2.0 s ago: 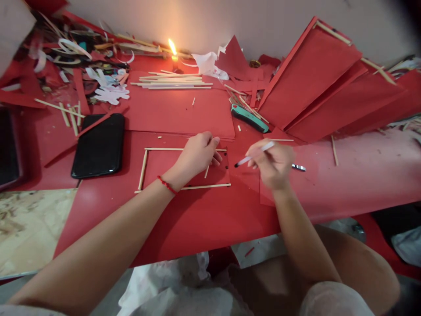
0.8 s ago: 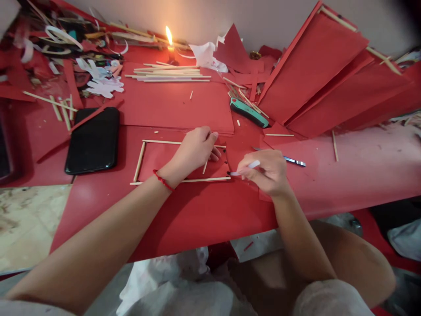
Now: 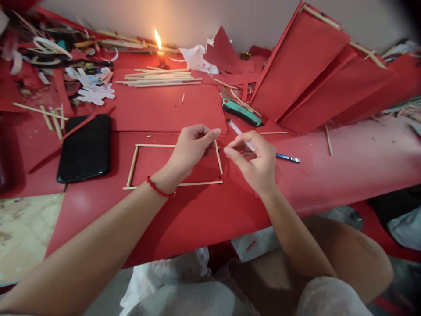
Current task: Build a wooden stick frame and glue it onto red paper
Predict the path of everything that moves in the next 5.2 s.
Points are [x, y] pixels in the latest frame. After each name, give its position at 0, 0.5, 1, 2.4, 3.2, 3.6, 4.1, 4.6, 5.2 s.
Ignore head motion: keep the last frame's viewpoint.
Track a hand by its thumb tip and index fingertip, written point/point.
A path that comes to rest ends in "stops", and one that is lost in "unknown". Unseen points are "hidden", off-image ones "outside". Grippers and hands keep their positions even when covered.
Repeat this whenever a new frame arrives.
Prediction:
translucent glue stick with blackened tip: [241, 135] [235, 146] hidden hidden [227, 164] [228, 165] [234, 166] [228, 178] [246, 178]
short wooden stick: [218, 157] [222, 164] [223, 163] [221, 165] stops
left hand: [218, 130]/[212, 144] [225, 132]/[216, 149] [208, 145]/[198, 154] [204, 164]/[202, 158] [206, 165]/[201, 160] [207, 165]/[200, 160] [206, 166]/[199, 161] [206, 165]/[198, 160] [193, 148]/[190, 144]
right hand: [226, 145]/[233, 149] [220, 152]/[233, 153] [221, 158]/[226, 156] [221, 160]/[222, 159] [226, 176]/[217, 168] [229, 176]/[217, 168] [231, 177]/[220, 171] [231, 185]/[218, 186] [238, 187]/[231, 183]

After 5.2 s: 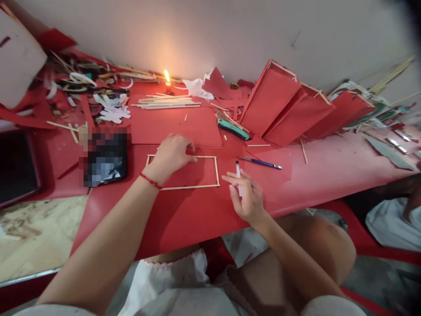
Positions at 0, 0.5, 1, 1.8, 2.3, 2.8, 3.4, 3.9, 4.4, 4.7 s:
translucent glue stick with blackened tip: [239, 177] [241, 147] [228, 149] [225, 141] [224, 142] [224, 146] [229, 151] stops
wooden stick frame on red paper panel: [182, 172] [184, 176] [185, 173] [184, 122] [187, 116] [191, 117] [192, 121] [196, 121] [185, 135] [189, 138]
short wooden stick: [217, 171] [217, 172] [218, 172] [189, 77] [191, 72] [196, 76] [196, 77] [203, 80] [184, 108] [183, 111]
left hand: [195, 158]/[193, 155] [193, 153]/[190, 154] [191, 153]/[190, 156] [172, 107]/[167, 107] [174, 104]/[167, 105] [176, 105]/[171, 106] [176, 106]/[173, 108] [178, 110]/[175, 110] [186, 113]/[179, 117] [181, 109]/[174, 111]
right hand: [233, 187]/[228, 183] [233, 159]/[235, 156] [232, 151]/[227, 151] [218, 151]/[213, 153] [218, 155]/[217, 160] [217, 158]/[216, 162] [240, 137]/[239, 131] [224, 93]/[220, 99] [198, 110]/[202, 116] [197, 109]/[202, 121]

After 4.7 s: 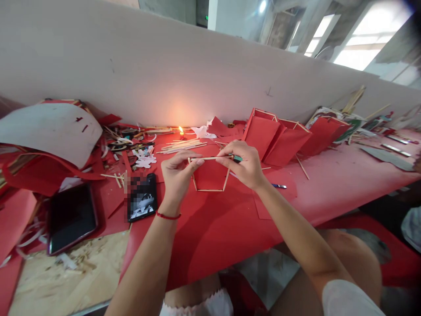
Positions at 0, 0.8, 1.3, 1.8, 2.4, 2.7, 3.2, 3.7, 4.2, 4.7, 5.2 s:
wooden stick frame on red paper panel: [210, 174] [211, 170] [208, 160] [219, 159] [217, 196] [208, 201] [213, 204] [211, 218] [213, 230] [205, 223] [197, 218]
short wooden stick: [208, 159] [210, 155] [207, 132] [223, 131] [231, 167] [237, 193] [239, 191] [232, 228] [235, 256] [208, 259] [201, 253]
small red paper sheet: [267, 203] [267, 203] [267, 203] [267, 203] [267, 203] [267, 203] [269, 221] [357, 159] [304, 185] [255, 211] [233, 203]
left hand: [205, 157]/[200, 158] [202, 156]/[192, 161] [207, 160]/[204, 163] [212, 167]/[206, 168] [212, 190]/[205, 189] [208, 189]/[207, 188] [213, 189]/[208, 187] [211, 200]/[213, 197] [211, 271]/[219, 267] [193, 248]/[192, 254] [214, 218]/[208, 186]
right hand: [215, 156]/[217, 162] [220, 155]/[223, 153] [222, 161]/[226, 157] [226, 163]/[230, 163] [238, 183]/[239, 188] [261, 190]/[258, 194] [273, 242]/[260, 230] [371, 177]/[358, 171] [306, 196]/[309, 191] [268, 224]/[265, 214] [249, 221]/[243, 208]

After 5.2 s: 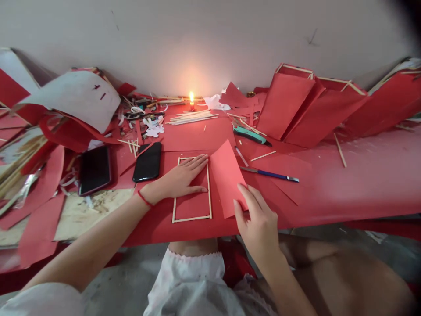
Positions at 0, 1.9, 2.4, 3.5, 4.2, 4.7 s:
translucent glue stick with blackened tip: [241, 156] [207, 77] [188, 79] [187, 84] [189, 85] [194, 85]
wooden stick frame on red paper panel: [193, 188] [191, 197] [191, 194] [191, 195] [191, 196] [187, 196]
short wooden stick: [192, 219] [191, 226] hidden hidden hidden [185, 225]
left hand: [209, 191]/[209, 159] [202, 196]/[199, 168] [203, 196]/[200, 167] [202, 195]/[199, 167] [202, 195]/[199, 167] [195, 183]/[194, 170]
right hand: [241, 199]/[237, 185] [211, 68]/[218, 73] [189, 78]/[189, 80] [190, 81]/[189, 85] [192, 82]/[190, 84] [205, 82]/[212, 86]

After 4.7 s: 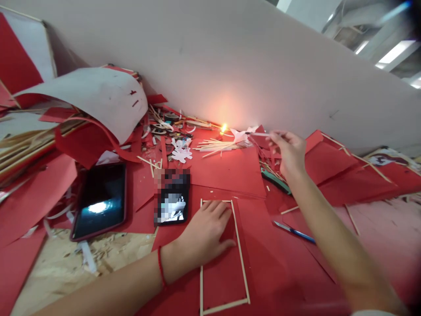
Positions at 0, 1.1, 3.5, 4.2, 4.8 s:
translucent glue stick with blackened tip: [262, 134] [275, 215] [280, 221] [271, 232] [267, 229]
wooden stick frame on red paper panel: [222, 254] [230, 255] [229, 251] [231, 244] [230, 242]
short wooden stick: [225, 306] hidden [243, 297] [247, 289] [246, 284]
left hand: [231, 235]/[230, 217] [233, 208]/[234, 212] [228, 202]/[229, 207] [225, 196]/[226, 200] [224, 196]/[225, 201]
right hand: [270, 133]/[271, 136] [284, 213]/[279, 217] [293, 212]/[292, 232] [280, 225]/[282, 240] [271, 220]/[282, 238]

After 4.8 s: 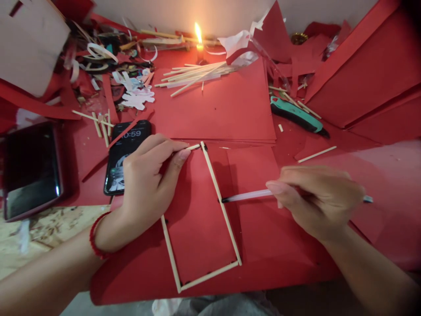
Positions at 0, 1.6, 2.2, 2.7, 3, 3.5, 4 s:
translucent glue stick with blackened tip: [257, 194] hidden [278, 222] [270, 256] [265, 262] [263, 261] [262, 262]
short wooden stick: [209, 276] [219, 276] [206, 278] [218, 281] stops
left hand: [184, 149]/[190, 157] [172, 143]/[181, 147] [188, 153]/[187, 148] [201, 266]/[212, 224] [203, 266]/[215, 231] [202, 265]/[214, 229] [204, 265]/[218, 231]

